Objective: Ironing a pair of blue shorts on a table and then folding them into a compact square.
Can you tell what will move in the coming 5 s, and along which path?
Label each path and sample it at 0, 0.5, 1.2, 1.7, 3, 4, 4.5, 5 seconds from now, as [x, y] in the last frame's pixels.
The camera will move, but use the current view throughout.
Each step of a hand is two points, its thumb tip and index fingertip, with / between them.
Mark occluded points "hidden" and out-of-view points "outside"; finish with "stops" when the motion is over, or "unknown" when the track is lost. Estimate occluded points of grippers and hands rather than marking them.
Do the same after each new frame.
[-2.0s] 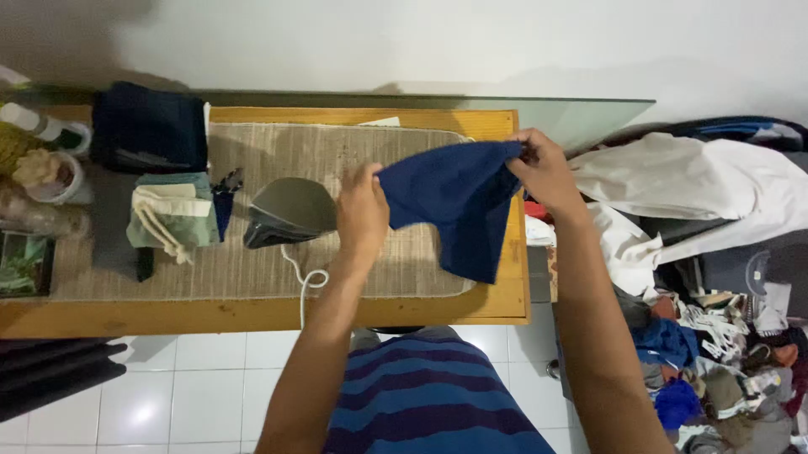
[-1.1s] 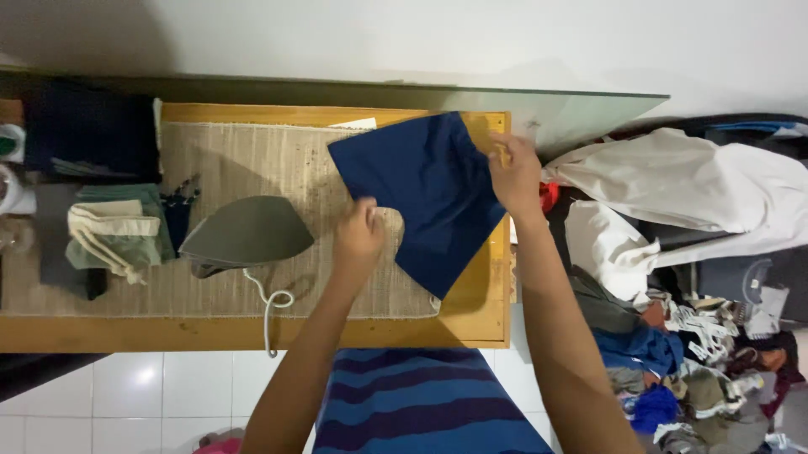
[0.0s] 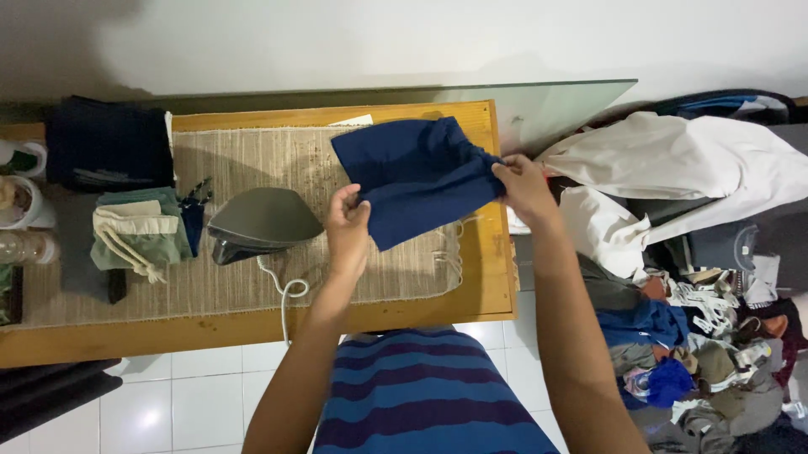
navy blue shorts: [417, 179] [418, 197] [414, 205] [419, 202] [423, 197] [411, 191] [414, 192] [421, 202]
left hand: [369, 205]/[361, 189] [383, 246]/[363, 215] [379, 249]/[375, 232] [391, 258]/[392, 245] [389, 190]/[386, 183] [400, 246]/[407, 223] [388, 245]/[387, 222] [379, 233]/[372, 224]
right hand: [495, 165]/[495, 165] [486, 205]/[488, 204] [476, 210]/[485, 195] [466, 181]/[469, 179] [469, 189]/[475, 156] [441, 166]/[438, 159] [414, 226]/[412, 199] [419, 250]/[412, 222]

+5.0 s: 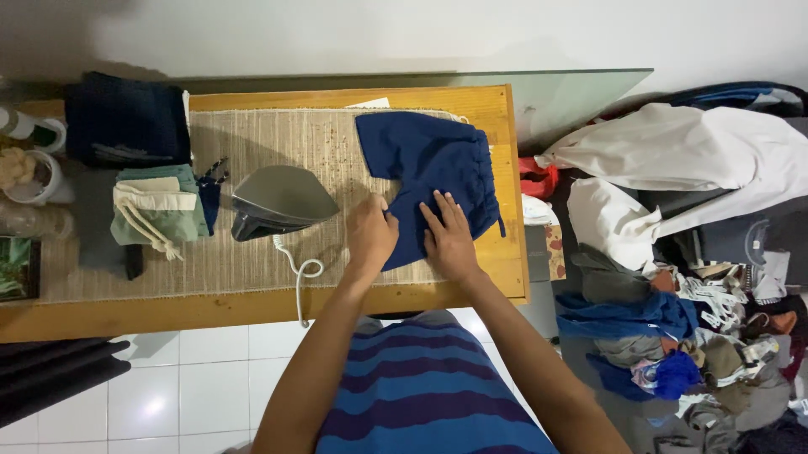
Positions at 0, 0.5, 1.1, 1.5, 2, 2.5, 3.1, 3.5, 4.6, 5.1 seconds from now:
left hand: [389, 215]/[382, 207] [387, 220]/[379, 205] [385, 232]/[384, 215] [384, 222]/[378, 203] [386, 237]/[382, 218] [394, 275]/[389, 258] [391, 268]/[387, 265] [394, 245]/[396, 231] [395, 184]/[390, 180] [390, 179]/[385, 177]
right hand: [429, 232]/[422, 204] [420, 225]/[404, 201] [396, 185]/[395, 182] [395, 188]/[386, 181] [392, 197]/[385, 192] [451, 242]/[445, 235] [481, 231]/[478, 222] [460, 233]/[456, 225] [413, 232]/[422, 186] [414, 233]/[422, 187]

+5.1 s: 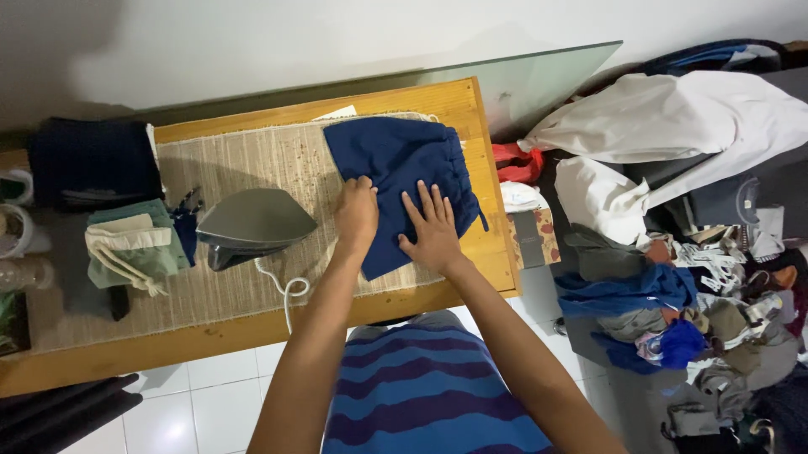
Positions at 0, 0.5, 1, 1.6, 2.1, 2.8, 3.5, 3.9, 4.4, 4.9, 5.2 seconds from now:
grey clothes iron with white cord: [252, 227] [252, 227] [252, 227] [252, 227] [252, 227] [252, 227] [252, 227] [252, 227] [264, 221] [256, 226] [343, 248]
left hand: [373, 188]/[368, 186] [372, 197]/[370, 194] [372, 199]/[367, 198] [376, 202]/[369, 199] [394, 212]/[396, 196] [411, 246]/[389, 207] [369, 283]/[361, 263] [251, 282]/[212, 272] [226, 240]/[236, 223] [227, 223]/[238, 222] [347, 231]/[318, 230]
right hand: [402, 240]/[405, 193] [401, 239]/[405, 192] [401, 239]/[404, 192] [401, 239]/[404, 192] [401, 239]/[404, 194] [438, 209]/[451, 178] [384, 281]/[367, 257] [395, 282]/[385, 288] [409, 295]/[399, 299] [423, 285]/[415, 285] [457, 243]/[452, 242]

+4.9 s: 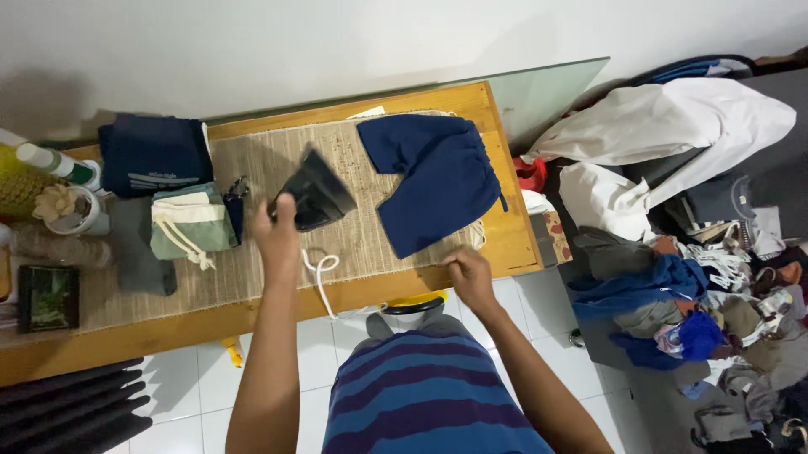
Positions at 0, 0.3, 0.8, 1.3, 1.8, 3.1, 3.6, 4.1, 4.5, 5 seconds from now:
grey clothes iron with white cord: [313, 195] [395, 205] [440, 214] [444, 217] [452, 215] [457, 224] [430, 226] [456, 212] [459, 212] [458, 205]
left hand: [287, 195]/[291, 200] [396, 193]/[368, 198] [462, 208]/[433, 207] [460, 215]/[438, 203] [469, 218]/[451, 205] [474, 230]/[460, 216] [441, 226]/[421, 213] [475, 210]/[455, 192] stops
right hand: [455, 264]/[448, 263] [485, 222]/[481, 220] [509, 208]/[507, 204] [504, 195]/[511, 187] [500, 200]/[507, 199] [504, 200]/[508, 200] [504, 199]/[507, 198] [505, 199]/[507, 200] [505, 199]/[507, 200] [497, 186]/[502, 190]

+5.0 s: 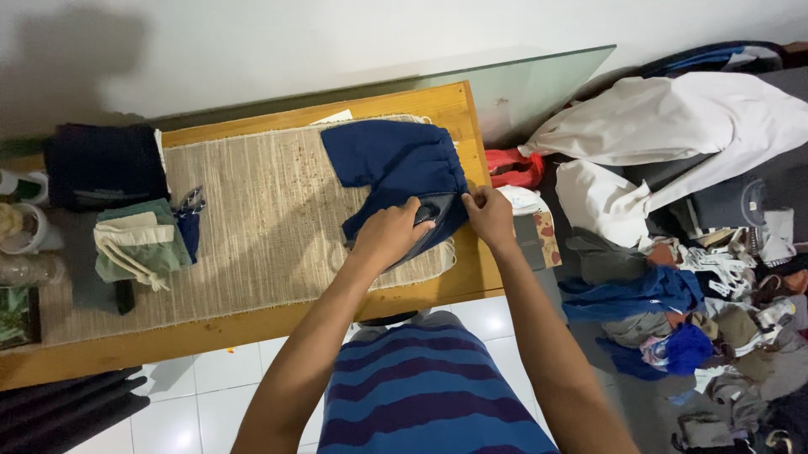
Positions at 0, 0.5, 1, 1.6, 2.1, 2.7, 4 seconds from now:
grey clothes iron with white cord: [409, 224] [407, 216] [402, 210] [400, 212] [407, 208] [374, 228] [397, 204]
left hand: [433, 225]/[412, 208] [431, 210]/[409, 199] [426, 207]/[404, 198] [427, 208]/[407, 193] [434, 207]/[416, 189] [395, 224]/[373, 220] [423, 200]/[401, 191]
right hand: [466, 193]/[473, 197] [469, 197]/[477, 203] [459, 174]/[470, 176] [462, 173]/[471, 171] [465, 171]/[472, 168] [465, 172]/[473, 168] [454, 154]/[463, 154]

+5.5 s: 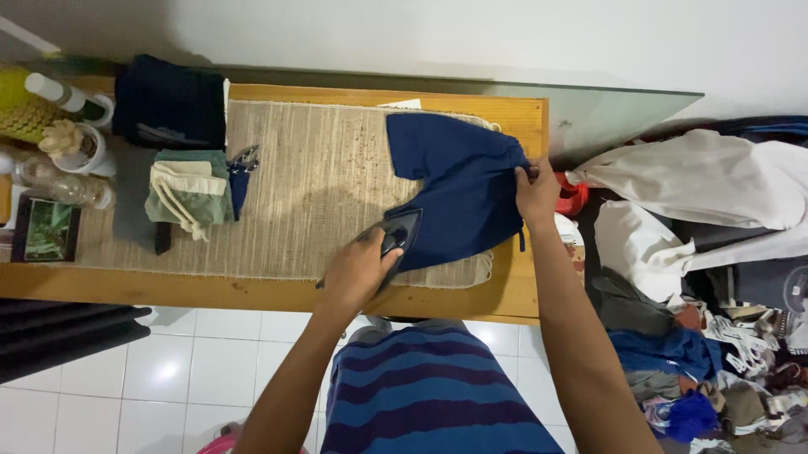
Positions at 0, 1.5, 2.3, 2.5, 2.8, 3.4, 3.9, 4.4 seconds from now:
navy blue shorts: [457, 187] [454, 192] [454, 192] [454, 192] [454, 192] [455, 192] [455, 183] [454, 162]
grey clothes iron with white cord: [379, 251] [309, 184] stops
left hand: [399, 250]/[379, 236] [264, 176]/[285, 206] [262, 203]/[283, 209] [262, 203]/[278, 204] [252, 237]/[273, 245] [442, 273]/[442, 258] [505, 220]/[517, 193] [494, 185]/[494, 164]
right hand: [518, 167]/[526, 162] [501, 230]/[512, 209] [515, 243]/[512, 220] [515, 244]/[512, 220] [515, 244]/[510, 218] [514, 235]/[515, 220] [513, 215]/[517, 203] [524, 175]/[529, 132]

